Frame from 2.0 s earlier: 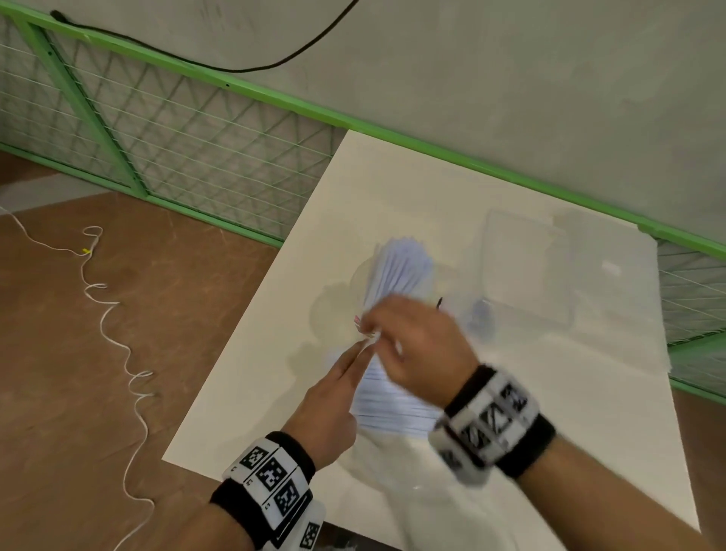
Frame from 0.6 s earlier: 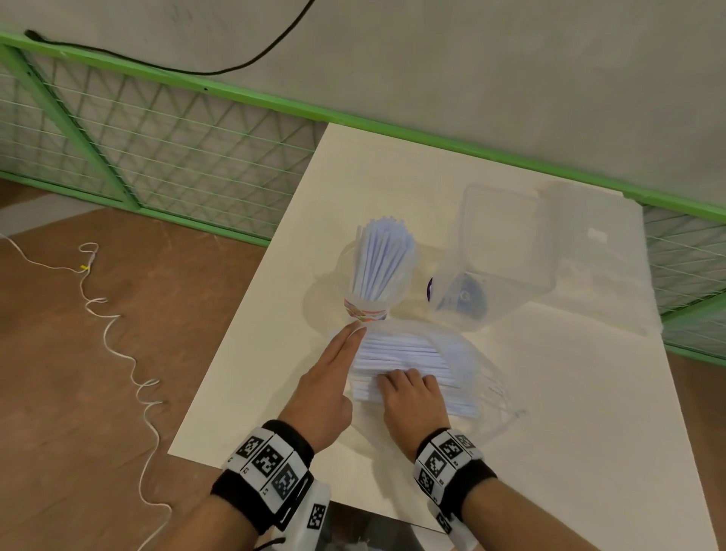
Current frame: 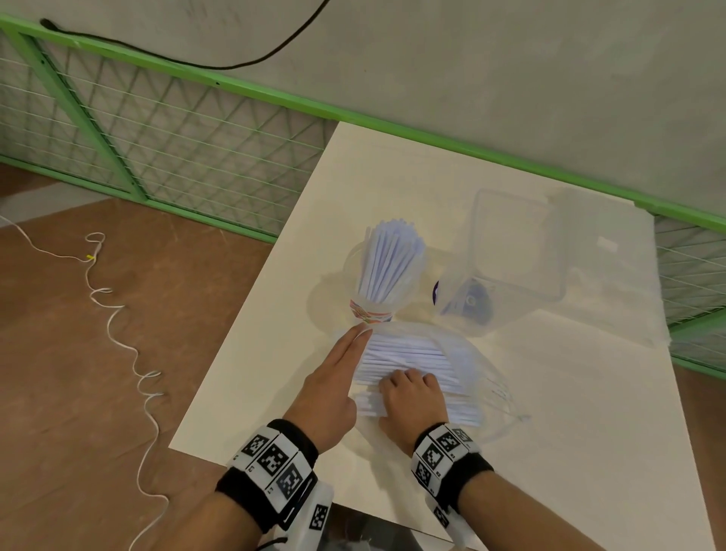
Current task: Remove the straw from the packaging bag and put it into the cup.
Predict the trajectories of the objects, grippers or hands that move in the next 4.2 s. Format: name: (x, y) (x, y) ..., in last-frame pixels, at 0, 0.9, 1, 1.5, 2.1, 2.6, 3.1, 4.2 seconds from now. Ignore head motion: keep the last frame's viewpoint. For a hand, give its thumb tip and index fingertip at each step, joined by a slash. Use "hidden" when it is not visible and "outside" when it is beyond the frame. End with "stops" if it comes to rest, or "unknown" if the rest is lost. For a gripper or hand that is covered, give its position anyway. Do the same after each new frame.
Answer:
bunch of pale blue wrapped straws: (415, 408) (417, 406) (421, 404) (436, 382) (482, 210) (390, 256) hidden hidden
right hand: (392, 409)/(389, 389) (379, 401)/(383, 385) (379, 394)/(388, 388) (409, 382)/(431, 401) (443, 204)/(459, 209) (394, 213)/(418, 166) (382, 229)/(380, 215) (402, 432)/(393, 403)

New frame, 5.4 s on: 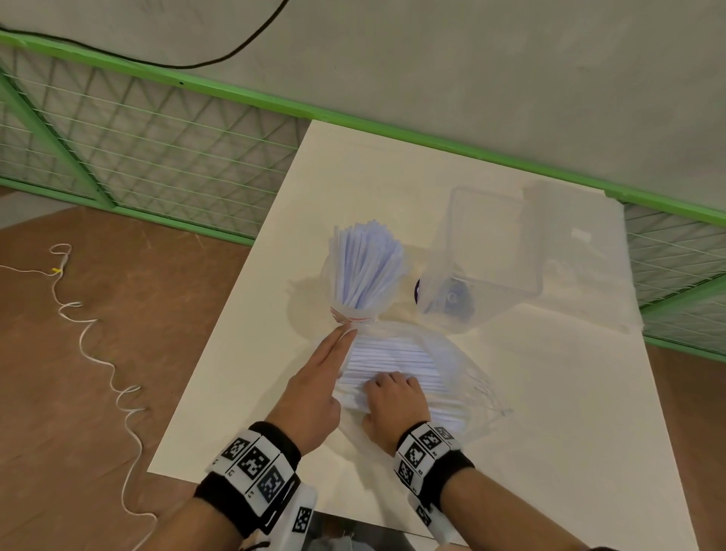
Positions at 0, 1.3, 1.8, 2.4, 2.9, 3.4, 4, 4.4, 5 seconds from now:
bunch of pale blue wrapped straws: (403, 410) (421, 382) (439, 271) (385, 240) hidden hidden hidden hidden hidden
right hand: (373, 405)/(372, 390) (384, 376)/(389, 384) (415, 253)/(432, 262) (360, 231)/(374, 223) (340, 252)/(347, 217) (335, 258)/(342, 216) (396, 376)/(399, 349) (382, 404)/(374, 381) (390, 419)/(377, 395)

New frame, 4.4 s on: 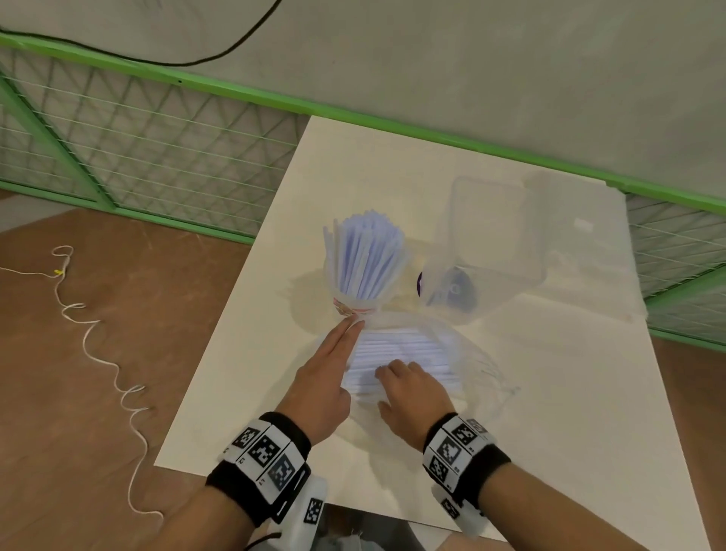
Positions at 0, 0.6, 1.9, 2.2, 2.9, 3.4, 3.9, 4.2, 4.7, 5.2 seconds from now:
bunch of pale blue wrapped straws: hidden hidden hidden hidden (414, 402) (412, 400) (413, 377) (428, 384) (417, 379) (400, 221)
right hand: (387, 396)/(379, 373) (395, 411)/(382, 387) (388, 394)/(375, 382) (384, 384)/(375, 377) (380, 397)/(380, 391) (383, 398)/(376, 380) (389, 379)/(404, 379) (395, 381)/(403, 388) (402, 380)/(407, 384) (381, 216)/(387, 212)

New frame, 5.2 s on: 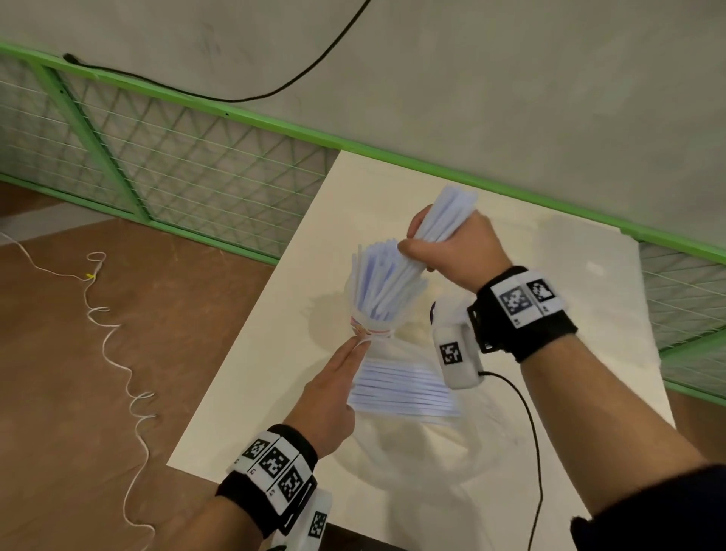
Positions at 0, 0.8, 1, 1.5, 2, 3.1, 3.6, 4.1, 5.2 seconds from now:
left hand: (340, 405)/(370, 337) (335, 402)/(368, 334) (334, 399)/(368, 333) (336, 403)/(366, 333) (347, 406)/(378, 338) (350, 400)/(386, 336) (347, 403)/(384, 339) stops
right hand: (403, 245)/(409, 241) (371, 281)/(375, 246) (357, 286)/(366, 245) (350, 263)/(341, 238) (395, 409)/(376, 401) (397, 430)/(392, 417) (392, 407)/(388, 406) (390, 412)/(386, 395) (386, 412)/(384, 406)

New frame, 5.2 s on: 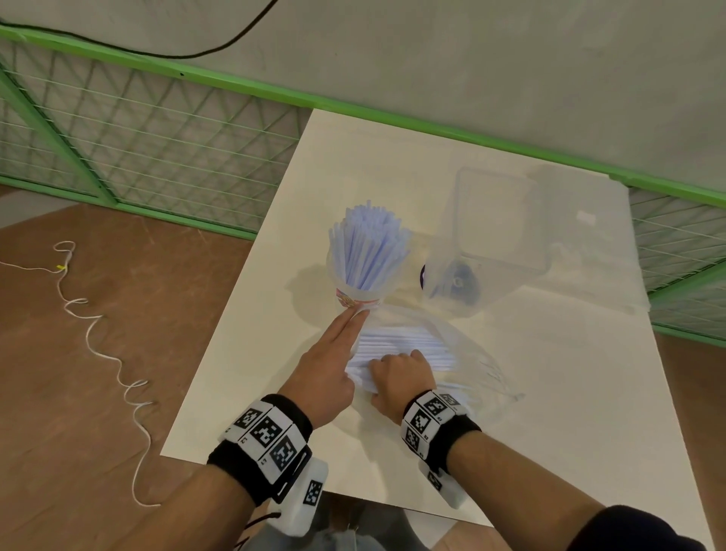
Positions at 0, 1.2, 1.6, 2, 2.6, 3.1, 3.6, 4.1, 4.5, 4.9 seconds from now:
bunch of pale blue wrapped straws: (406, 384) (423, 372) (446, 224) (382, 251) hidden hidden hidden hidden hidden hidden
left hand: (337, 377)/(371, 309) (335, 376)/(369, 306) (337, 373)/(364, 306) (332, 371)/(362, 303) (333, 374)/(361, 305) (333, 370)/(360, 304) (352, 375)/(383, 305) (354, 377)/(385, 307) (346, 381)/(377, 310) (348, 384)/(375, 313)
right hand: (381, 381)/(379, 374) (405, 375)/(409, 382) (419, 217)/(427, 220) (358, 228)/(381, 172) (342, 260)/(348, 205) (328, 250)/(321, 212) (401, 391)/(380, 364) (396, 396)/(388, 371) (399, 401)/(390, 379) (393, 376)/(384, 363)

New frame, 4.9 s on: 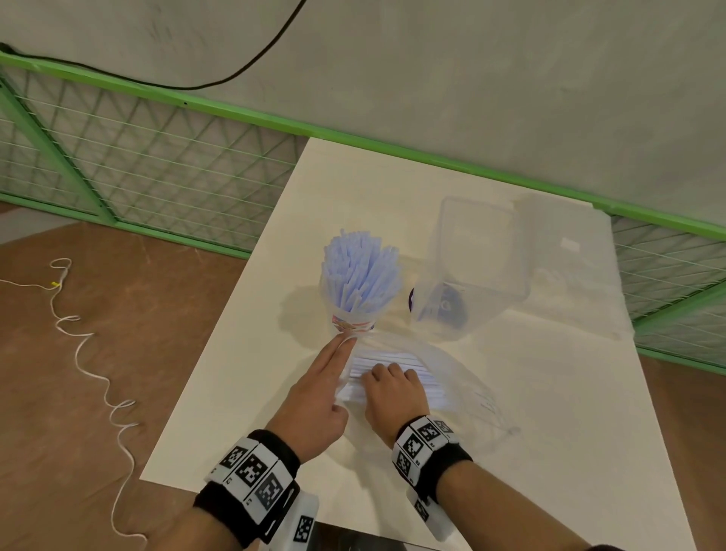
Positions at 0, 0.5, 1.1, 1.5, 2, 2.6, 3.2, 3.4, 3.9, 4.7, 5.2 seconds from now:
bunch of pale blue wrapped straws: hidden (396, 404) (398, 399) (437, 390) (439, 386) (439, 394) (419, 261) (401, 225) (376, 277) hidden hidden
right hand: (379, 399)/(371, 387) (373, 398)/(370, 389) (378, 398)/(387, 389) (398, 381)/(405, 391) (406, 369)/(417, 392) (416, 388)/(436, 404) (398, 257)/(408, 254) (381, 225)/(391, 222) (379, 260)/(412, 195) (344, 290)/(341, 249) (354, 291)/(348, 264)

